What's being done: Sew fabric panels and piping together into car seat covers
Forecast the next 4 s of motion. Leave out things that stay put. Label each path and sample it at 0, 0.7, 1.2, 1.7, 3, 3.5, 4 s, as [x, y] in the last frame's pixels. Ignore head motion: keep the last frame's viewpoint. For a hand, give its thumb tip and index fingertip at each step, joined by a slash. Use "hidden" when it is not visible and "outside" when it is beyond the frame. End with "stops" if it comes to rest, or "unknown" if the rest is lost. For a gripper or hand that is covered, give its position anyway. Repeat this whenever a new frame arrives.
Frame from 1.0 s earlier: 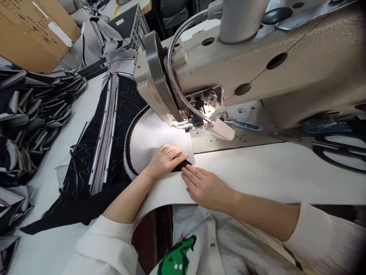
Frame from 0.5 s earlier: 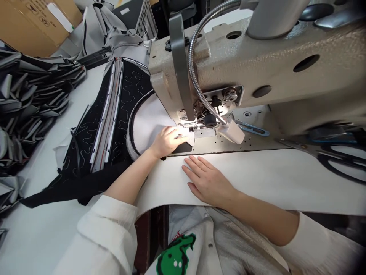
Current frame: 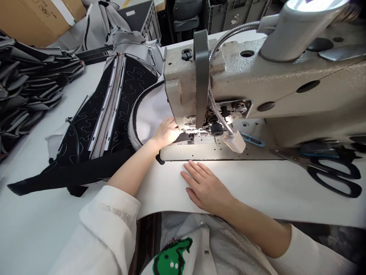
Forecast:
black quilted and grey seat cover: [127, 115] [127, 111] [113, 120] [97, 130] [83, 161] [85, 156] [86, 155]
left hand: [181, 129]/[184, 129] [176, 128]/[182, 122] unknown
right hand: [188, 187]/[182, 174] [187, 187]/[182, 174] [188, 188]/[181, 175] [185, 184]/[176, 176] [160, 141]/[165, 148] [161, 137]/[166, 146] [162, 137]/[167, 141]

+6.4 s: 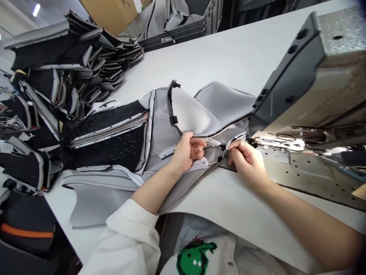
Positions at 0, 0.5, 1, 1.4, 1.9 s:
left hand: [191, 131]/[202, 145] [204, 134]/[207, 144] [204, 135]/[206, 149] stops
right hand: [232, 149]/[228, 151] [219, 151]/[211, 136] [219, 148]/[210, 137] [218, 150]/[210, 143] [220, 149]/[210, 138]

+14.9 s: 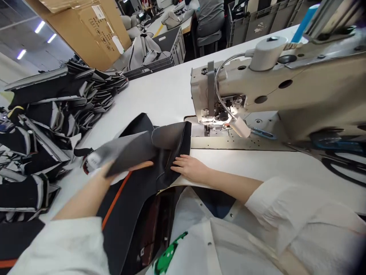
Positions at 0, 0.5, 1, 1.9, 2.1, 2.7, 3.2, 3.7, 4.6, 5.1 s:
black panel with orange stripe: [126, 199] [152, 189] [149, 178] [163, 177] [162, 178] [171, 182] [172, 182] [171, 183] [171, 186] [174, 179]
grey-backed side panel with barcode label: [132, 151] [133, 152] [135, 139] [138, 151] [138, 150] [146, 151] [149, 150] [148, 150] [146, 153] [149, 148]
left hand: [146, 157]/[145, 157] [167, 152]/[168, 145] [133, 141]/[135, 129] [195, 155]/[199, 138] [188, 156]/[198, 137] [198, 150]/[205, 137] [199, 151]/[206, 136] [201, 150]/[207, 135] [201, 154]/[205, 141] [205, 144]/[208, 135]
right hand: [179, 173]/[171, 171] [192, 157]/[188, 159] [185, 142]/[183, 136] [200, 161]/[194, 154] [193, 164]/[193, 160] [203, 169]/[199, 167] [202, 169]/[198, 166] [204, 168]/[199, 166] [205, 166]/[201, 164] [207, 160]/[200, 157]

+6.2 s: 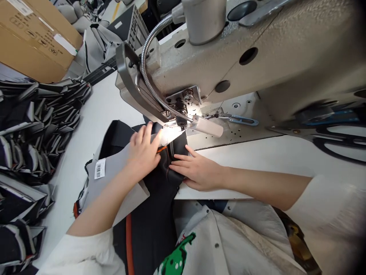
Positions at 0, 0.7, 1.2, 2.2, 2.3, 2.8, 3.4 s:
black panel with orange stripe: [146, 214] [156, 223] [156, 206] [151, 242] [158, 244] [144, 236] [138, 204]
grey-backed side panel with barcode label: [114, 176] [125, 181] [124, 168] [138, 192] [144, 192] [126, 173] [116, 144]
left hand: [155, 148]/[161, 130] [181, 161]/[183, 151] [180, 140]/[184, 135] unknown
right hand: [185, 178]/[171, 167] [187, 179]/[179, 171] [186, 159]/[178, 151] [186, 156]/[179, 153] [186, 156]/[181, 155] [183, 159]/[175, 160] [173, 152]/[169, 147]

